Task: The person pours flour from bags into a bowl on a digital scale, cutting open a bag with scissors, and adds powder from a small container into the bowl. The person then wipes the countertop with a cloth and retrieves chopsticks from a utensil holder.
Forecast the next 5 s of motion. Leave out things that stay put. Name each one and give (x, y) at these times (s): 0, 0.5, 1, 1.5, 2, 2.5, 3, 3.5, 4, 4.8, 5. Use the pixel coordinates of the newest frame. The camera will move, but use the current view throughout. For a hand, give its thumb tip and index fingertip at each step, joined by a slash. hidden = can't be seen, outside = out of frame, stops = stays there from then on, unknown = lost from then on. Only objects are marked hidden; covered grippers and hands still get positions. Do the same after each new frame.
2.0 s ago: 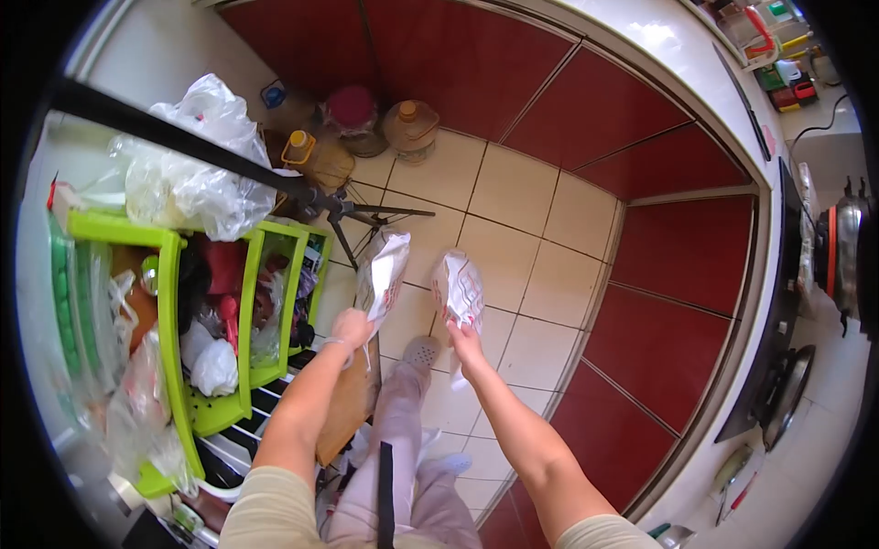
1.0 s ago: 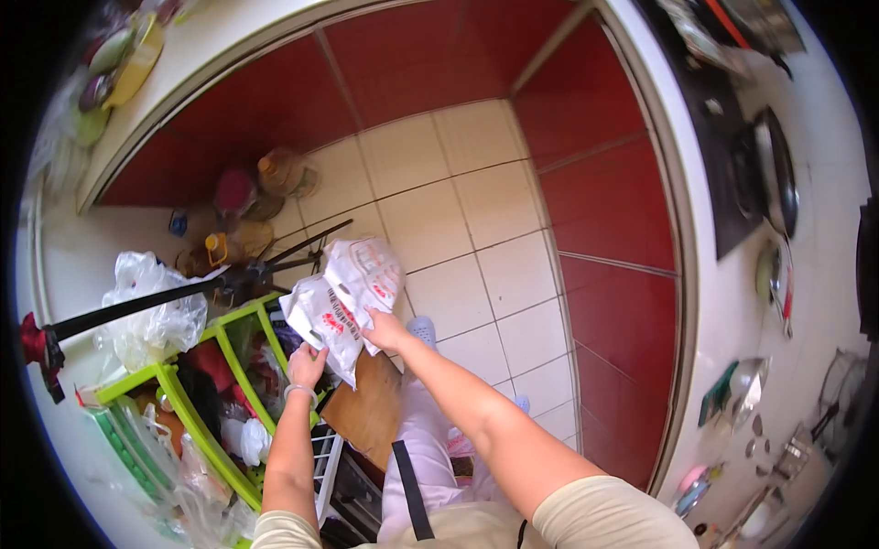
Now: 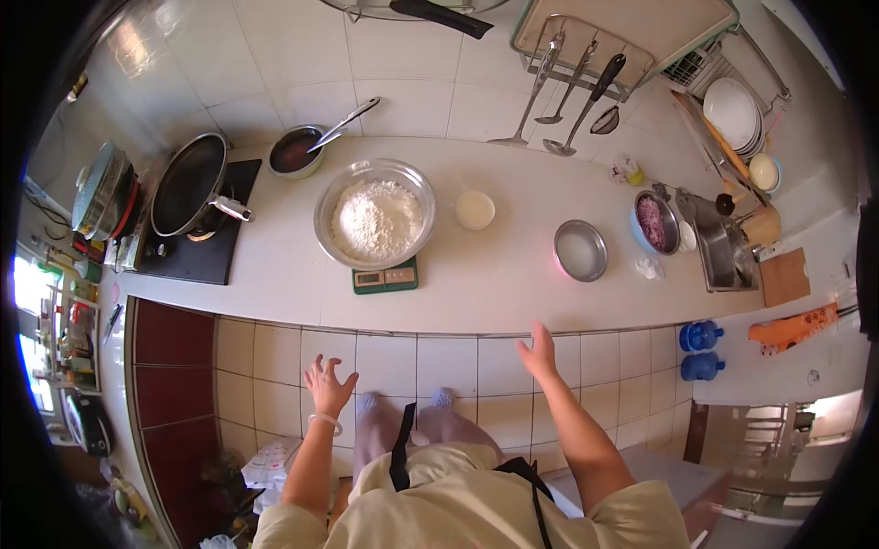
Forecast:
small white cup of powder: (474, 210) (474, 210) (475, 203) (344, 241) (217, 263) (211, 256) stops
gray cleaning cloth: hidden hidden hidden hidden hidden hidden hidden hidden (727, 234) (269, 289) (290, 296)
left hand: (353, 377)/(336, 366) (346, 346)/(335, 328) (372, 288)/(361, 267) (329, 259)/(328, 245) (212, 275)/(215, 274) (206, 259)/(207, 260) (317, 277)/(312, 278) (391, 464)/(384, 469) (402, 424)/(394, 428) (367, 486)/(369, 486) (375, 494)/(378, 494)
right hand: (517, 342)/(532, 321) (461, 222)/(485, 179) (468, 218)/(486, 169) (354, 259)/(315, 181) (443, 238)/(446, 194) (625, 289)/(642, 270) (705, 236)/(707, 234) (675, 212)/(678, 207) (735, 237)/(722, 224) (304, 301)/(292, 295) (307, 336)/(291, 318)

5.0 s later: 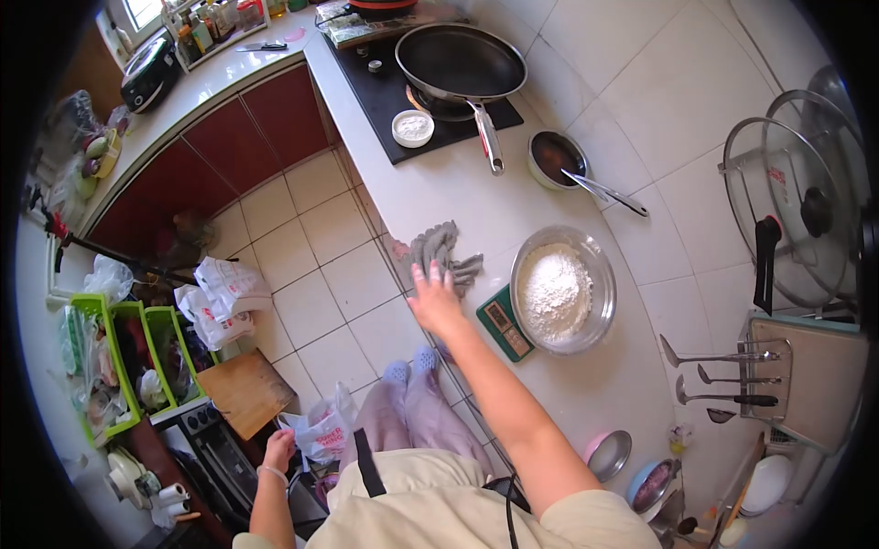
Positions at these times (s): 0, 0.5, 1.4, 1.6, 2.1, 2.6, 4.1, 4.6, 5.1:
gray cleaning cloth: (442, 257) (497, 211) (533, 206) (493, 209) (574, 199) (664, 280) (644, 406) (600, 448) (606, 473)
left hand: (292, 431)/(293, 432) (303, 426)/(303, 427) (319, 394)/(319, 394) (314, 414)/(314, 415) (315, 410)/(315, 410) (321, 360)/(319, 359) (327, 350)/(327, 349) (428, 341)/(427, 338) (524, 306)/(521, 306)
right hand: (415, 299)/(420, 270) (472, 204)/(486, 205) (510, 225)/(514, 237) (479, 264)/(480, 270) (569, 227)/(565, 234) (615, 306)/(623, 290) (583, 404)/(594, 398) (523, 434)/(541, 423) (546, 459)/(566, 451)

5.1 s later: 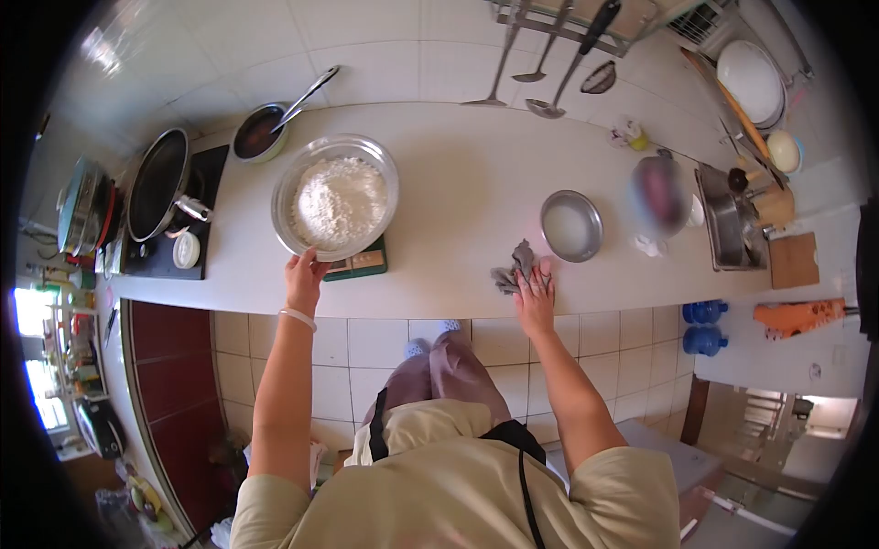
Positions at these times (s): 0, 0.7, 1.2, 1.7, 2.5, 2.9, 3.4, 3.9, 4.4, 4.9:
large steel bowl of flour: (335, 199) (461, 201) (467, 195) stops
gray cleaning cloth: (519, 270) (527, 262) (418, 298) (634, 280) (728, 227) stops
left hand: (313, 248)/(315, 249) (419, 236)/(418, 236) (402, 243)/(405, 243) (433, 337)/(433, 339) (511, 335)/(512, 342) (520, 345)/(507, 338) (508, 295)/(496, 299) (558, 286)/(552, 284) (546, 304)/(539, 303) (511, 330)/(504, 329)
right hand: (516, 294)/(520, 271) (512, 278)/(511, 266) (417, 313)/(404, 298) (628, 297)/(622, 285) (710, 232)/(713, 233) (653, 240)/(648, 227) (660, 212)/(657, 207) (675, 249)/(675, 247) (680, 201)/(679, 196) (782, 60)/(789, 47)

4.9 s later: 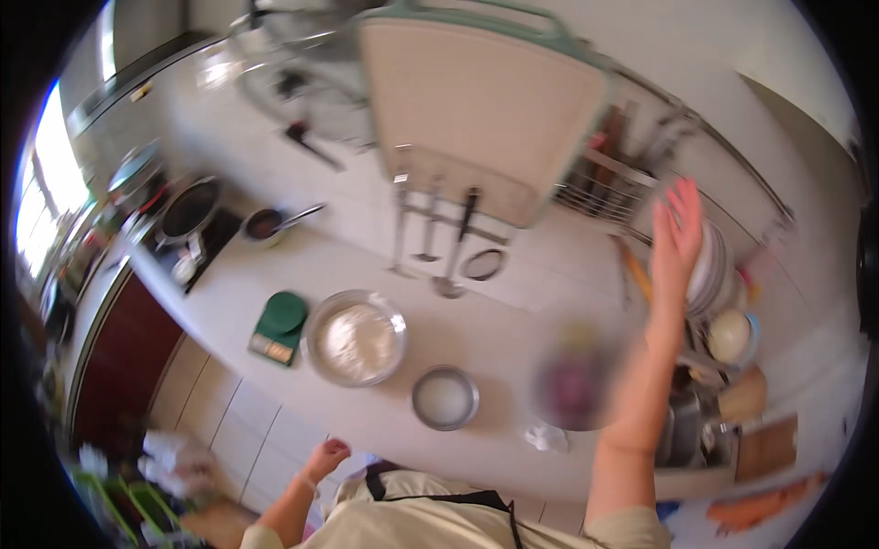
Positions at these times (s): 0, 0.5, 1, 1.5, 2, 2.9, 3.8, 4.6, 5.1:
left hand: (349, 452)/(348, 450) (342, 458)/(341, 458) (333, 463)/(333, 464) (334, 466)/(334, 466) (334, 468)/(335, 470) (481, 459)/(480, 464) (420, 472)/(421, 472) (394, 450)/(395, 450) (398, 454)/(398, 454)
right hand: (657, 207)/(683, 184) (584, 132)/(599, 137) (615, 152)/(611, 148) (623, 142)/(620, 137) (618, 141)/(618, 135) (755, 384)/(760, 370) (625, 113)/(641, 91) (614, 121)/(619, 115) (586, 102)/(597, 99)

